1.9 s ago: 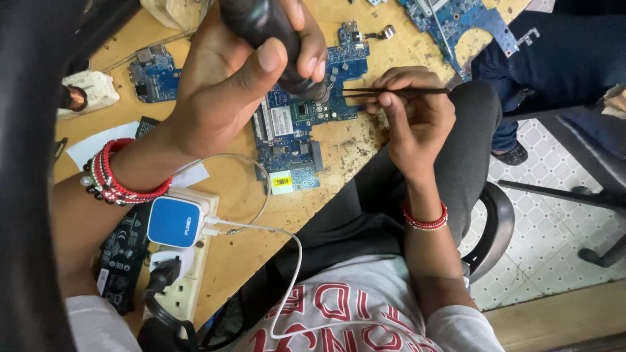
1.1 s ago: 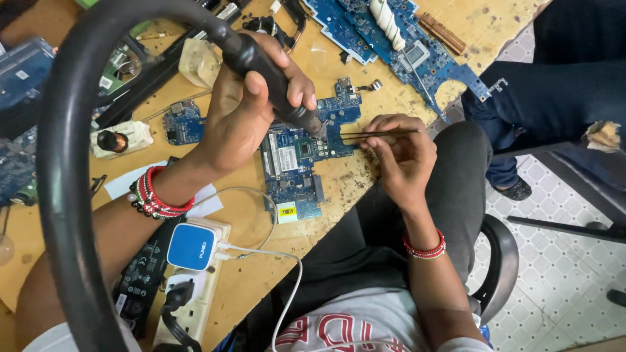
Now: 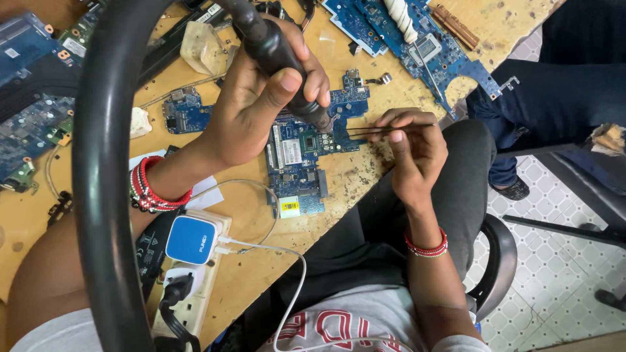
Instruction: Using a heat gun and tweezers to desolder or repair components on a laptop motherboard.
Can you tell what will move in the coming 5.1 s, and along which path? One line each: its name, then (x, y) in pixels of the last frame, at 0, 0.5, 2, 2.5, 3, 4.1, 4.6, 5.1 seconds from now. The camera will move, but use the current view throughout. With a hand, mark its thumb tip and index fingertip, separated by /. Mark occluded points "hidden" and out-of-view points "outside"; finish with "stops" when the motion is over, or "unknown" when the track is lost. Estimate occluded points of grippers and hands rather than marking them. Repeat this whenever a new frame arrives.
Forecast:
left hand: (296, 78)/(301, 61) (295, 78)/(302, 60) (295, 77)/(303, 61) (296, 79)/(304, 63) (296, 79)/(304, 62) (289, 90)/(306, 74) (290, 92)/(307, 77) (287, 89)/(304, 72)
right hand: (395, 131)/(397, 128) (392, 127)/(398, 125) (391, 126)/(396, 124) (390, 127)/(398, 124) (393, 127)/(402, 126) (404, 127)/(413, 125) (398, 127)/(407, 127) (394, 129)/(401, 129)

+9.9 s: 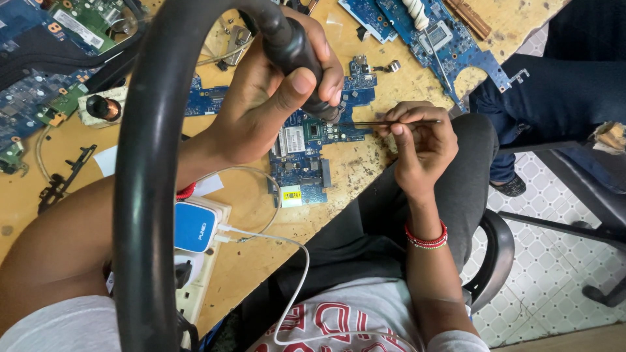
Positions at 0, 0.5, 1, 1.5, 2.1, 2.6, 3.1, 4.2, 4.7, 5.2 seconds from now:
dark metal tweezers: (394, 122) (393, 122) (392, 122) (393, 122) (402, 124) (404, 121) (442, 101) (401, 118) stops
right hand: (398, 122)/(404, 121) (397, 121)/(403, 122) (397, 121)/(404, 122) (397, 122)/(405, 121) (409, 124)/(416, 124) (413, 121)/(420, 121) (458, 104)/(460, 101) (404, 117)/(415, 116) (401, 116)/(411, 115) (399, 115)/(409, 114)

